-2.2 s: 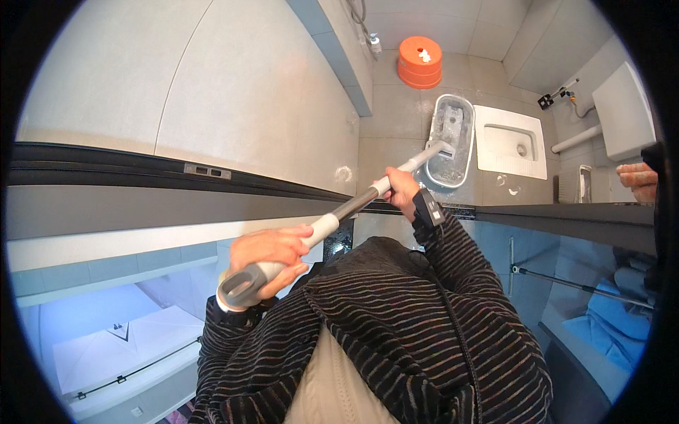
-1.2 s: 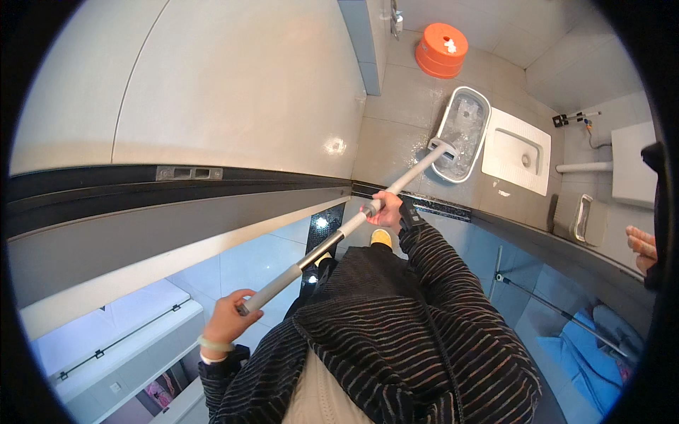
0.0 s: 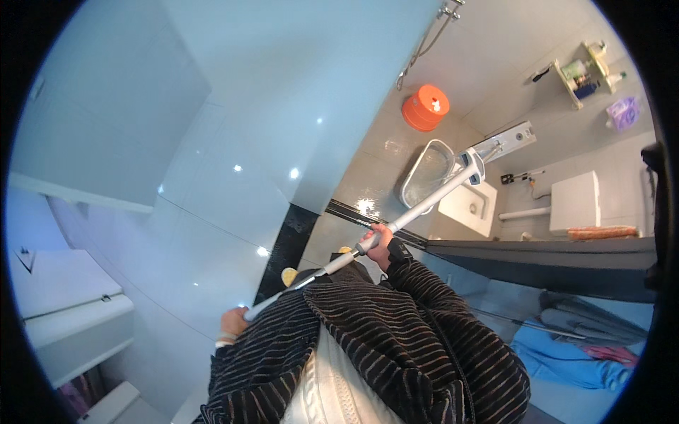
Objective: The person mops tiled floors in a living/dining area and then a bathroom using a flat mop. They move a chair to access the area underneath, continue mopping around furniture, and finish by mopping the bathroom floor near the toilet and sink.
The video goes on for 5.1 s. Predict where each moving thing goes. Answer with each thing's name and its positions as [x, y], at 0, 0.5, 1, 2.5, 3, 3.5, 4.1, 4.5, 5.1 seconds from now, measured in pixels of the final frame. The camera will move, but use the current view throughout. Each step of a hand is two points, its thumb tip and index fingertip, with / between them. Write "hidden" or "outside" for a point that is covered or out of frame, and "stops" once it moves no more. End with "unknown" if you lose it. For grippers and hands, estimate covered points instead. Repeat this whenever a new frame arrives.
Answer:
grey and white flat mop: [403, 220] [438, 216] [442, 216] [439, 217] [435, 212] [444, 207] [448, 203] [447, 203] [437, 211]
left hand: [255, 318]/[249, 317] [253, 300]/[250, 298] [259, 296]/[256, 293] [267, 290]/[263, 289] [272, 277]/[269, 276] [282, 267]/[280, 267] stops
right hand: [373, 225]/[373, 229] [381, 228]/[384, 232] [379, 233]/[387, 232] [376, 236]/[384, 234] [370, 232]/[377, 230] [375, 226]/[382, 224] stops

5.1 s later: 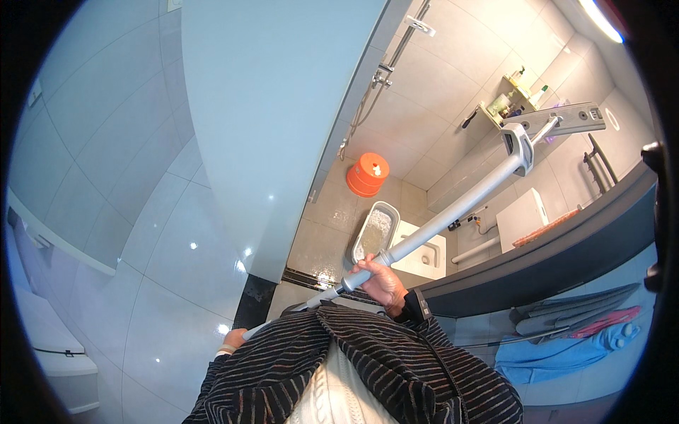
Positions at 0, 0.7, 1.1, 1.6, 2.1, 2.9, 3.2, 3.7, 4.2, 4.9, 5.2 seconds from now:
grey and white flat mop: [417, 238] [416, 240] [416, 239] [417, 241] [418, 241] [420, 241] [420, 240] [419, 241] [416, 229] [421, 206] [394, 228]
right hand: [362, 263]/[368, 261] [363, 263]/[369, 261] [362, 264]/[369, 261] [364, 265]/[369, 263] [364, 264]/[371, 263] [364, 265]/[370, 262] [365, 264]/[371, 262] [366, 264]/[371, 262] [427, 220]/[409, 213] [451, 190]/[439, 185] [421, 195]/[421, 197]

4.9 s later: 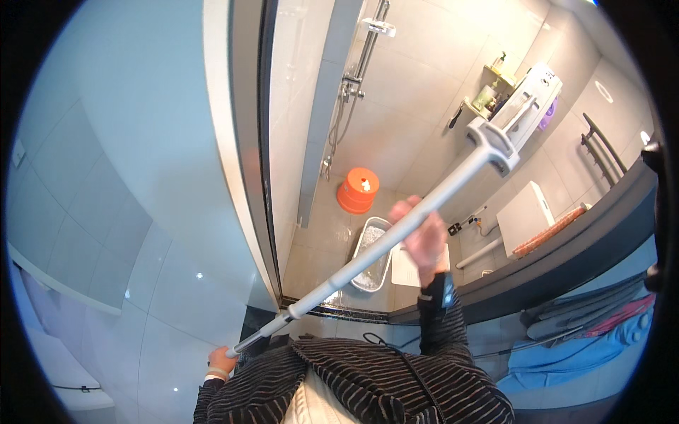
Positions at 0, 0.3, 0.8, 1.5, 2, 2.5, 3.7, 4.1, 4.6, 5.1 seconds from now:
grey and white flat mop: [395, 235] [372, 258] [373, 262] [382, 251] [377, 249] [379, 245] [362, 228] [353, 220] [352, 237] [342, 243]
left hand: [237, 355]/[232, 356] [244, 353]/[238, 355] [239, 359]/[231, 358] [262, 346]/[255, 343] [257, 345]/[250, 331] [271, 339]/[273, 319] [300, 306]/[294, 299] [293, 310]/[291, 304] [285, 322]/[282, 318] [267, 330]/[263, 325]
right hand: [420, 221]/[406, 216] [395, 222]/[396, 224] [387, 235]/[390, 236] [390, 235]/[393, 230] [386, 234]/[384, 234] [381, 236]/[381, 236] [361, 247]/[365, 230] [380, 290]/[379, 287] [378, 325]/[377, 325] [365, 350]/[363, 352]

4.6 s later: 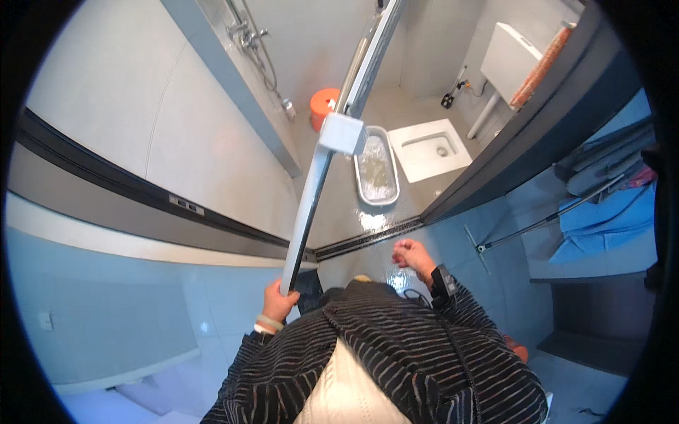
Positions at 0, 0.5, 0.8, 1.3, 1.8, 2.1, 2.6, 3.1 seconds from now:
grey and white flat mop: [317, 175] [308, 188] [306, 194] [298, 192] [299, 193] [306, 204] [301, 244] [294, 257]
left hand: [296, 293]/[292, 291] [285, 309]/[280, 307] [281, 316]/[276, 313] [280, 317]/[275, 314] [281, 320]/[276, 316] [279, 323]/[274, 320] [267, 331]/[262, 331] [257, 336]/[253, 335]
right hand: [394, 248]/[394, 249] [394, 280]/[393, 282] [397, 288]/[396, 289] [395, 291]/[394, 292] [395, 291]/[394, 293] [394, 295]/[393, 297] [392, 301]/[390, 302] [390, 297]/[387, 298]

